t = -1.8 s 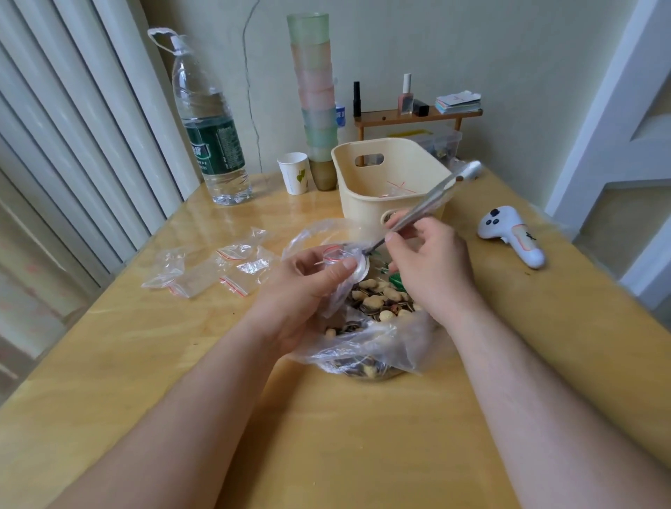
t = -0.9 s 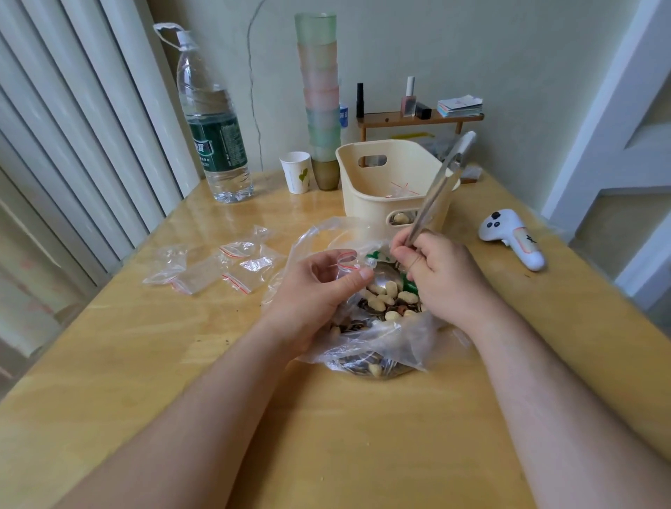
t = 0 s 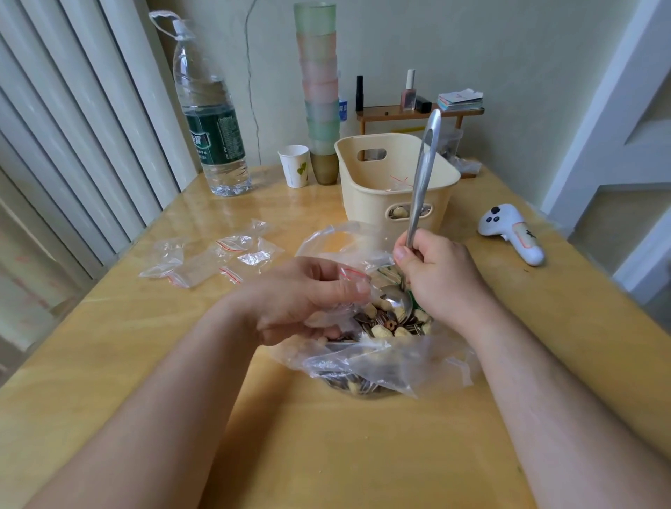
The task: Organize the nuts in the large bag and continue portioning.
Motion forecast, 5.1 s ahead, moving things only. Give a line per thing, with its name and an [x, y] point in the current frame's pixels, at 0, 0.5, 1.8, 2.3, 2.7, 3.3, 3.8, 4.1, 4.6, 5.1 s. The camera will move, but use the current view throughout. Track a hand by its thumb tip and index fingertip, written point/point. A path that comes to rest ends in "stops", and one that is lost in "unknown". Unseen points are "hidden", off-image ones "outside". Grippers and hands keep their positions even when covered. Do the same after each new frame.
long-handled metal ladle: [415, 215] [436, 223] [440, 193] [436, 192] [436, 193] [440, 198] [447, 201] [440, 205] [464, 206] [480, 191]
small zip bag for nuts: [346, 291] [339, 278] [357, 281] [356, 285] [351, 280] [352, 277] [348, 274] [349, 270] [346, 265] [327, 250]
left hand: [375, 294]/[370, 291] [370, 269]/[360, 254] [390, 288]/[361, 257] [391, 300]/[370, 262] [390, 285]/[365, 250] [387, 275]/[350, 211] [384, 266]/[345, 207] [383, 264]/[344, 207] [372, 258]/[329, 198] [354, 237]/[308, 186]
right hand: [401, 245]/[398, 259] [415, 249]/[406, 259] [411, 216]/[415, 230] [410, 220]/[411, 231] [405, 220]/[406, 230] [402, 221]/[402, 231] [405, 215]/[403, 220] [402, 216]/[401, 223] [409, 206]/[405, 214] [438, 201]/[431, 207]

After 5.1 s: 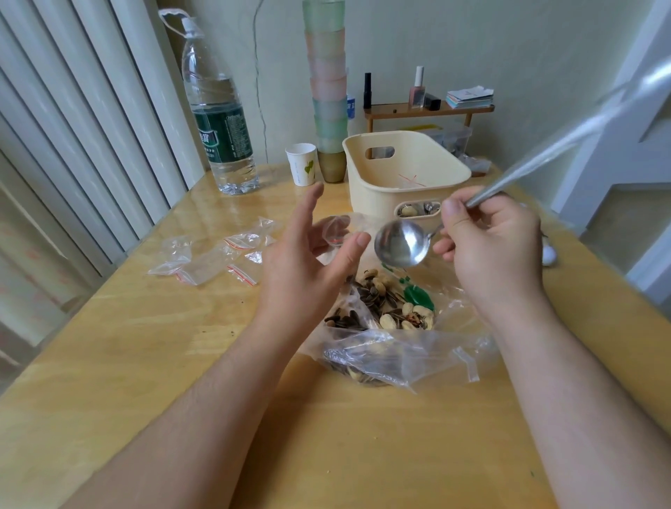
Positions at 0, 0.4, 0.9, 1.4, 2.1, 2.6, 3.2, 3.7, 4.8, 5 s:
long-handled metal ladle: [493, 189] [460, 192] [477, 181] [442, 223] [423, 211] [403, 224] [500, 177] [464, 176] [485, 194] [473, 193]
small zip bag for nuts: [335, 248] [382, 273] [355, 258] [338, 270] [351, 284] [350, 277] [351, 270] [364, 268] [349, 258] [352, 263]
left hand: [363, 234]/[316, 184] [401, 291]/[378, 241] [377, 273]/[369, 255] [360, 257]/[360, 264] [368, 262]/[368, 261] [369, 258]/[368, 253] [371, 278]/[363, 258] [395, 280]/[370, 246] [375, 264]/[356, 245] [378, 271]/[362, 255]
right hand: [449, 198]/[441, 205] [421, 222]/[419, 232] [433, 207]/[427, 215] [423, 238]/[416, 239] [403, 246]/[403, 262] [390, 250]/[394, 267] [452, 202]/[446, 209] [425, 204]/[423, 218] [440, 197]/[430, 200] [438, 215]/[430, 227]

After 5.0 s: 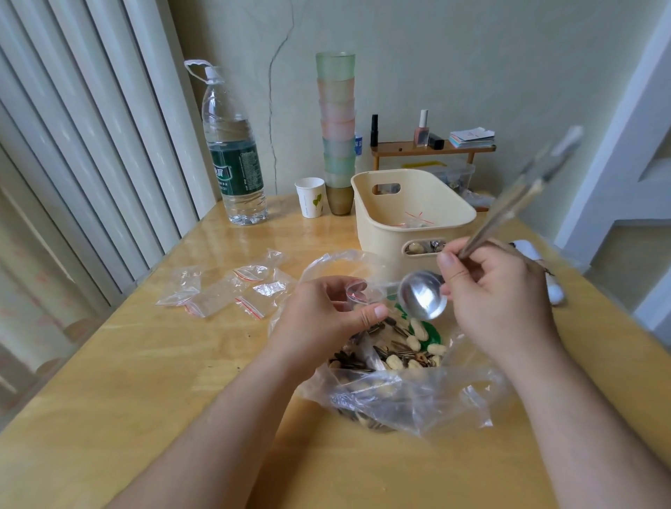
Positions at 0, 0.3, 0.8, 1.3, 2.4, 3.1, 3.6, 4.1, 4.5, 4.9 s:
long-handled metal ladle: [480, 236] [455, 250] [445, 255] [441, 262] [467, 236] [455, 271] [469, 300] [522, 336] stops
small zip bag for nuts: [361, 300] [365, 304] [366, 304] [360, 303] [368, 308] [356, 305] [358, 300] [378, 324] [372, 324] [391, 303]
left hand: [387, 309]/[371, 292] [394, 313]/[377, 296] [393, 310]/[374, 293] [389, 308]/[376, 298] [391, 321]/[380, 299] [361, 288]/[366, 275] [349, 278]/[364, 256] [378, 292]/[387, 297] [372, 285]/[381, 290] [375, 282]/[379, 257]
right hand: [446, 256]/[438, 268] [437, 276]/[435, 289] [421, 279]/[417, 291] [409, 287]/[408, 301] [428, 238]/[420, 252] [419, 288]/[415, 291] [504, 253]/[527, 240] [392, 299]/[385, 285] [388, 304]/[388, 294] [396, 289]/[406, 288]

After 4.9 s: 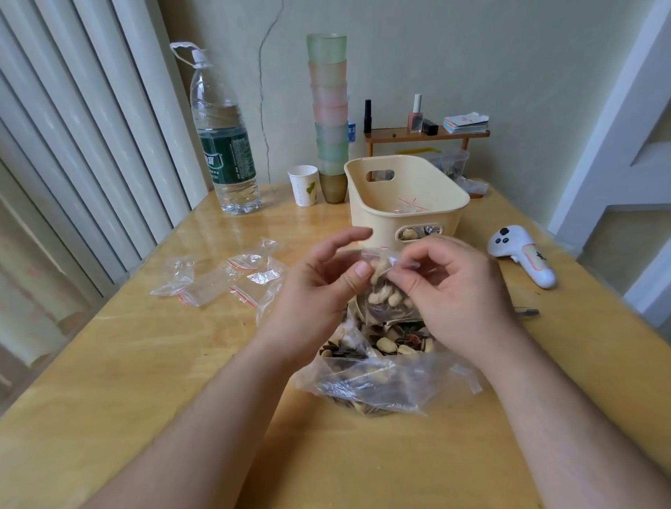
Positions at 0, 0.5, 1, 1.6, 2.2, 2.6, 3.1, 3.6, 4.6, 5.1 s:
small zip bag for nuts: [384, 288] [377, 298] [375, 295] [373, 295] [371, 283] [369, 280] [377, 288] [379, 291] [378, 288] [384, 290]
left hand: [368, 267]/[372, 242] [374, 267]/[381, 277] [372, 264]/[370, 269] [384, 277]/[378, 266] [355, 254]/[364, 260] [349, 249]/[367, 261] [360, 259]/[373, 269] [369, 268]/[374, 267] [367, 266]/[371, 266] [372, 269]/[376, 270]
right hand: [389, 274]/[399, 273] [388, 283]/[409, 286] [388, 279]/[396, 267] [383, 279]/[393, 276] [389, 262]/[389, 261] stops

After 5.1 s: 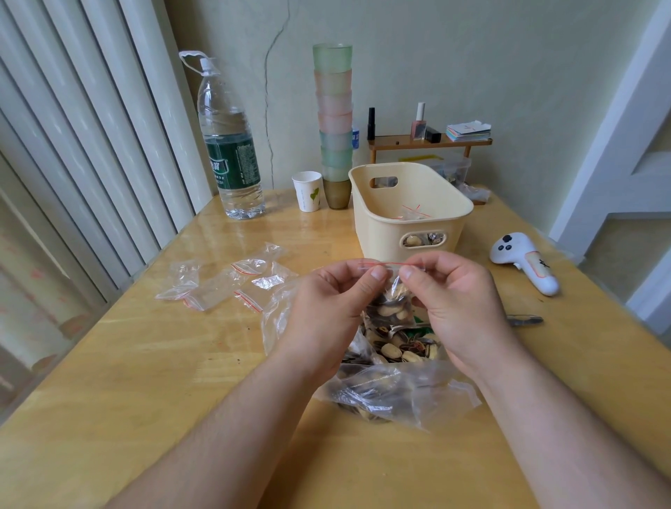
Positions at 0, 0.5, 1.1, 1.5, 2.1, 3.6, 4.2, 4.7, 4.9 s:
left hand: [377, 275]/[381, 276] [369, 268]/[377, 272] [369, 271]/[377, 276] [375, 270]/[380, 273] [374, 271]/[383, 280] [374, 269]/[381, 278] [379, 273]/[381, 277] [364, 268]/[375, 270] [358, 264]/[380, 273]
right hand: [398, 268]/[398, 265] [391, 272]/[392, 267] [387, 272]/[390, 272] [392, 271]/[392, 273] [391, 274]/[393, 276] [388, 271]/[386, 273] [388, 275]/[390, 277] stops

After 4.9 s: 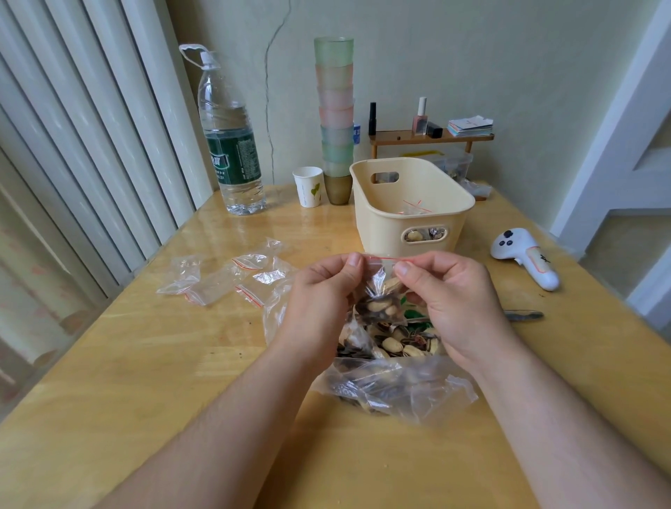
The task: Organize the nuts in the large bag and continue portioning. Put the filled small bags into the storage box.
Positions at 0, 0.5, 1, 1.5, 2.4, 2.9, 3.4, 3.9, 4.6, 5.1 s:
small zip bag for nuts: [379, 289] [373, 282] [417, 183] [413, 211] stops
empty clear zip bag with red strip: [263, 283] [263, 283] [263, 283] [263, 283] [259, 289] [244, 274] [362, 277] [363, 271] [366, 274] [368, 300]
left hand: [360, 259]/[381, 267] [357, 252]/[355, 258] [378, 269]/[379, 229] [358, 268]/[367, 240] [252, 297]/[262, 298] [245, 272]/[247, 279] [370, 288]/[359, 256] [345, 288]/[357, 270] [318, 308]/[340, 249] [393, 322]/[363, 285]
right hand: [396, 266]/[395, 271] [388, 260]/[384, 255] [435, 166]/[431, 161] [420, 189]/[407, 183] [360, 289]/[354, 289] [362, 290]/[355, 291] [358, 283]/[365, 270] [376, 284]/[372, 279] [413, 265]/[399, 252] [377, 284]/[375, 253]

